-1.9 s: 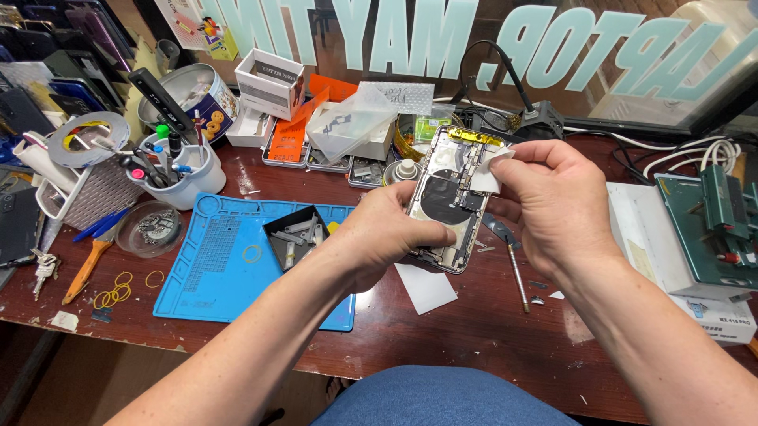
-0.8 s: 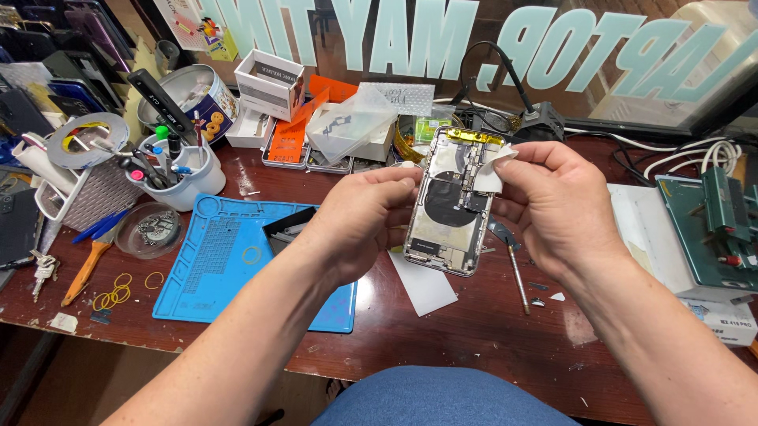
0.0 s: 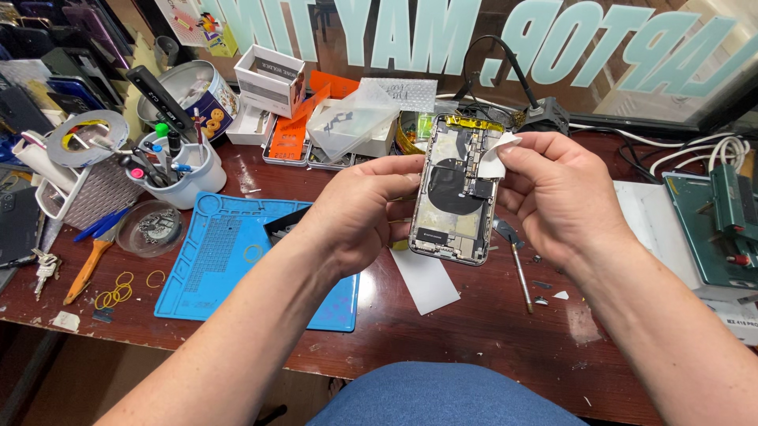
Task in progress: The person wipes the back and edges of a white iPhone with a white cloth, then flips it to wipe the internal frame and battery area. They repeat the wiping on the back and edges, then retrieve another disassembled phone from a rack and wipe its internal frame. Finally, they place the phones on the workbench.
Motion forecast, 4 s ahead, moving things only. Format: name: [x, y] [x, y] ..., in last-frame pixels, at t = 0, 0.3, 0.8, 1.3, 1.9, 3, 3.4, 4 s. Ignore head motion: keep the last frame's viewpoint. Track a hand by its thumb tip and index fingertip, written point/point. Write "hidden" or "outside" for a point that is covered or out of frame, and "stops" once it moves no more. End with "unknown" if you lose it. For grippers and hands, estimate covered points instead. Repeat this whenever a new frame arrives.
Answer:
white iPhone with open internal frame: [457, 189] [457, 189] [458, 189] [437, 184] [398, 173] [481, 209] [536, 224] [511, 208]
small white cloth: [496, 156] [496, 156] [496, 156] [485, 130] [360, 214] [545, 206] [569, 208] [471, 222]
left hand: [421, 174]/[437, 161] [421, 177]/[440, 163] [424, 180]/[440, 166] [427, 164]/[461, 182] [370, 125]/[430, 135] [453, 172]/[514, 190] [511, 169]/[584, 204] [483, 169]/[536, 187]
right hand: [507, 146]/[508, 141] [508, 147]/[506, 144] [506, 147]/[507, 145] [490, 118]/[498, 105] [370, 219]/[355, 199] [552, 204]/[549, 195] [574, 208]/[580, 200] [492, 213]/[497, 204]

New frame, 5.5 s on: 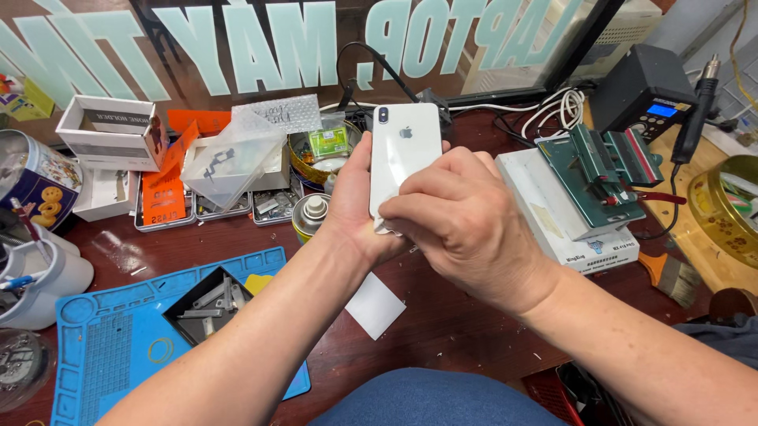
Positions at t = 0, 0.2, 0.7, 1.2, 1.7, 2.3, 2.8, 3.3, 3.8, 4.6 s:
white iPhone with open internal frame: [405, 166] [400, 153] [430, 156] [429, 167] [444, 177] [453, 183] [451, 190] [450, 191] [445, 174] [427, 148]
small white cloth: [385, 225] [459, 204] [457, 207] [447, 184] [528, 95] [514, 167] [510, 169] [512, 168] [507, 157] [517, 210]
left hand: [371, 124]/[431, 129] [363, 116]/[438, 127] [393, 110]/[466, 115] [394, 119]/[459, 132] [402, 121]/[494, 152] [408, 137]/[484, 149] [417, 145]/[487, 153] [415, 140]/[487, 161] [407, 130]/[471, 133] [390, 111]/[457, 114]
right hand: [404, 224]/[398, 214] [469, 206]/[473, 195] [466, 199]/[469, 191] [451, 173]/[453, 167] [546, 92]/[549, 91] [465, 178]/[508, 99] [459, 179]/[495, 119] [460, 184]/[499, 122] [459, 169]/[507, 89] [461, 222]/[464, 185]

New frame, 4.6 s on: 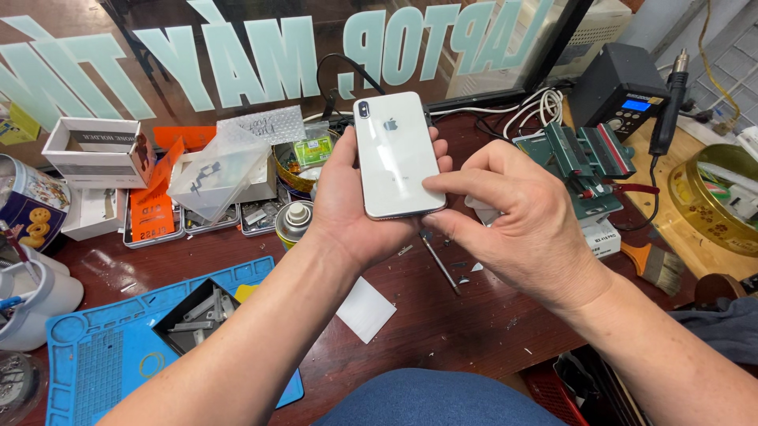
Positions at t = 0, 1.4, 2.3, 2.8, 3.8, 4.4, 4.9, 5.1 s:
white iPhone with open internal frame: [398, 155] [397, 147] [400, 152] [398, 150] [409, 163] [434, 178] [437, 183] [438, 190]
small white cloth: [481, 208] [478, 221] [482, 228] [482, 233] [499, 215] [497, 199] stops
left hand: [360, 122]/[423, 120] [346, 106]/[432, 117] [354, 113]/[434, 121] [352, 113]/[436, 117] [362, 114]/[445, 138] [392, 126]/[461, 137] [420, 165]/[441, 168] [424, 180]/[441, 176]
right hand: [430, 223]/[429, 188] [433, 227]/[434, 192] [436, 232]/[437, 197] [434, 239]/[435, 201] [449, 209]/[483, 152] [455, 189]/[460, 165] [461, 190]/[467, 168] [462, 187]/[459, 176]

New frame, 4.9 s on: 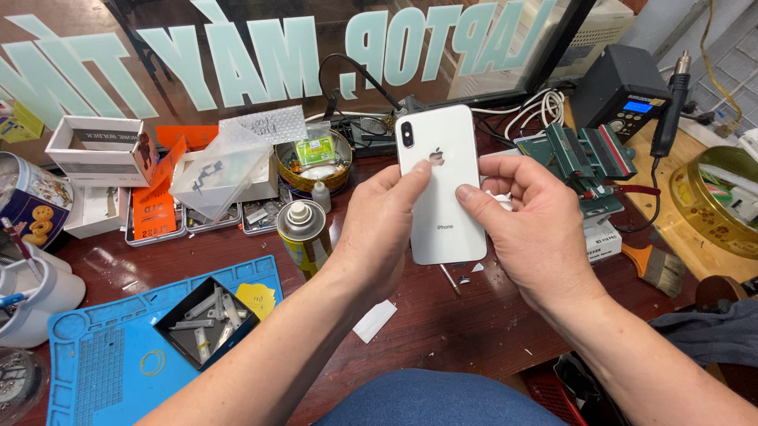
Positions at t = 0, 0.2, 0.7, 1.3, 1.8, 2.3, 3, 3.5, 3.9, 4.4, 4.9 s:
white iPhone with open internal frame: [439, 185] [440, 191] [444, 194] [443, 191] [445, 193] [443, 190] [445, 191] [444, 192] [443, 190] [441, 200] [440, 202]
left hand: [422, 166]/[443, 170] [426, 181]/[443, 178] [430, 181]/[439, 172] [425, 173]/[437, 181] [425, 173]/[440, 180] [423, 171]/[436, 176] [427, 175]/[438, 179] [428, 174]/[441, 177] [425, 170]/[439, 175] [419, 177]/[435, 186] [424, 179]/[439, 185]
right hand: [463, 191]/[469, 170] [464, 188]/[461, 178] [463, 186]/[464, 186] [462, 185]/[464, 199] [463, 183]/[464, 195] [463, 184]/[464, 190] [462, 191]/[465, 194] [460, 188]/[462, 189] [461, 187]/[463, 186] [473, 177]/[461, 196] [468, 189]/[460, 200]

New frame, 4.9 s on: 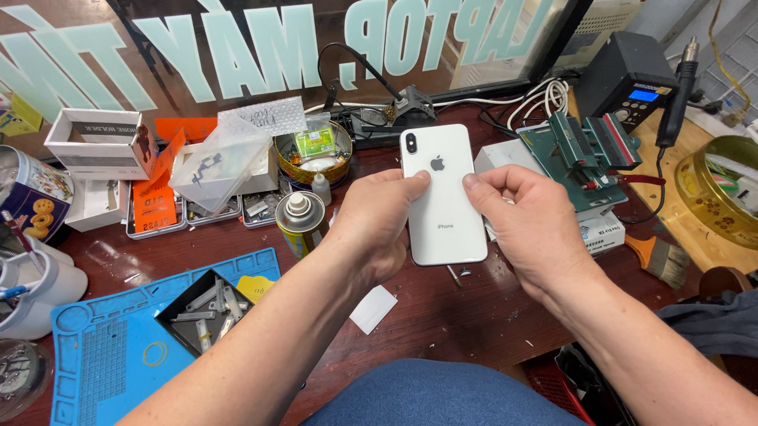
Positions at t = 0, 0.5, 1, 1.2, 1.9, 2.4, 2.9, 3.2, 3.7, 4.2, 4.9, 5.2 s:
white iPhone with open internal frame: [442, 194] [443, 191] [438, 185] [425, 178] [426, 180] [427, 180] [414, 180] [413, 177] [421, 173] [424, 175] [413, 208] [421, 202]
small white cloth: [507, 201] [509, 197] [493, 215] [492, 223] [480, 246] [479, 248] [485, 139] [436, 182] [439, 186] [481, 163] [464, 225] [450, 229]
left hand: [426, 171]/[441, 177] [423, 172]/[439, 176] [415, 165]/[436, 166] [399, 160]/[418, 158] [412, 167]/[430, 160] [409, 170]/[424, 165] [401, 166]/[418, 168] [405, 161]/[423, 165] [413, 157]/[434, 161] [412, 169]/[429, 157] [410, 208]/[403, 186] [434, 199]/[411, 177]
right hand: [470, 181]/[463, 192] [470, 180]/[463, 189] [482, 170]/[464, 182] [476, 172]/[454, 188] [459, 213]/[449, 217] [459, 215]/[449, 222] [494, 137]/[490, 110] [437, 167]/[434, 156] [433, 169]/[432, 168] [493, 144]/[487, 149] [435, 219]/[441, 208] [408, 240]/[413, 217]

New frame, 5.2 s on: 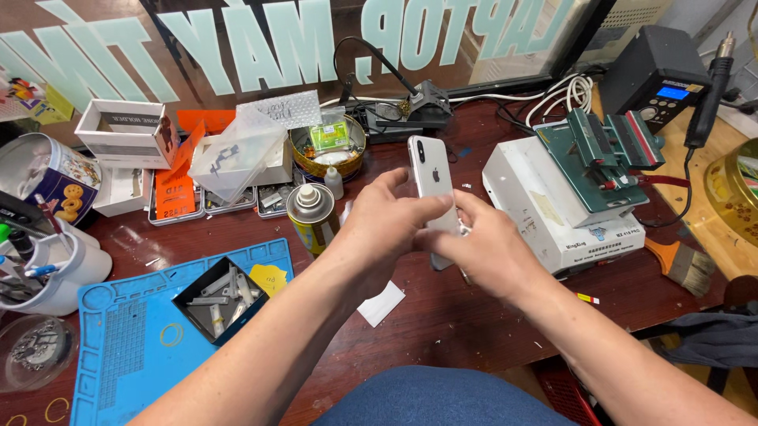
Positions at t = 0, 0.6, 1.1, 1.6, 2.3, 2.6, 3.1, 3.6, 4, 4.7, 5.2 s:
white iPhone with open internal frame: [434, 199] [563, 144] [546, 151] [534, 153] [504, 155] [471, 170] [442, 229] [396, 285] [388, 297] [388, 297] hidden
small white cloth: [463, 227] [521, 196] [508, 209] [494, 220] [466, 239] [493, 237] [478, 272] [426, 319] [422, 307] [213, 289] [73, 298]
left hand: [446, 196]/[425, 173] [447, 158]/[445, 148] [468, 135]/[491, 157] [461, 141]/[482, 153] [449, 146]/[466, 158] [427, 152]/[443, 155] [396, 208]/[400, 204] [343, 282]/[349, 284] [310, 284]/[318, 287] [109, 265]/[138, 289] [1, 284]/[28, 295]
right hand: [419, 236]/[426, 214] [638, 146]/[488, 154] [616, 146]/[485, 166] [608, 147]/[475, 166] [571, 157]/[463, 172] [532, 174]/[485, 173] [472, 242]/[459, 242] [419, 295]/[413, 294] [413, 289]/[414, 294] [185, 280]/[168, 274] [32, 281]/[12, 281]

